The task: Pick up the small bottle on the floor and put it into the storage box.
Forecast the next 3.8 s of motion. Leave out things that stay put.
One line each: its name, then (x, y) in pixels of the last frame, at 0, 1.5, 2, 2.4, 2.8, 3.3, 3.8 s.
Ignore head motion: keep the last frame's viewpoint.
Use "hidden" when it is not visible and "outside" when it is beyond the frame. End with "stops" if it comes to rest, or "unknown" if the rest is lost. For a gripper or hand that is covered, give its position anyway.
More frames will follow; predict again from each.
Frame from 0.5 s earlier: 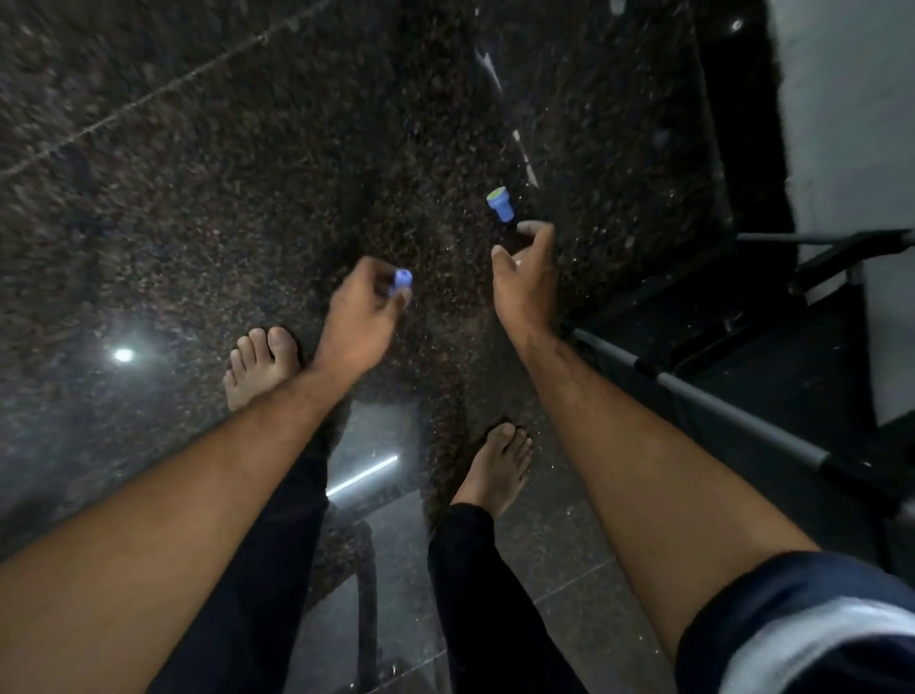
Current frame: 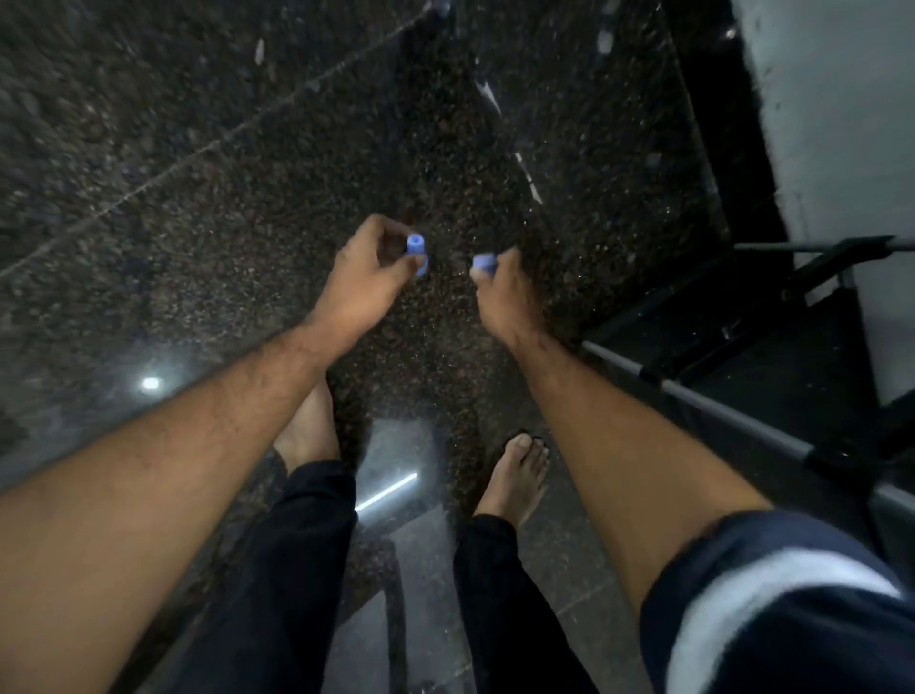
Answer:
small blue bottle: (416, 253) hidden hidden outside outside (765, 625) (780, 650)
small blue bottle: (485, 265) hidden hidden outside outside (788, 655) (786, 655)

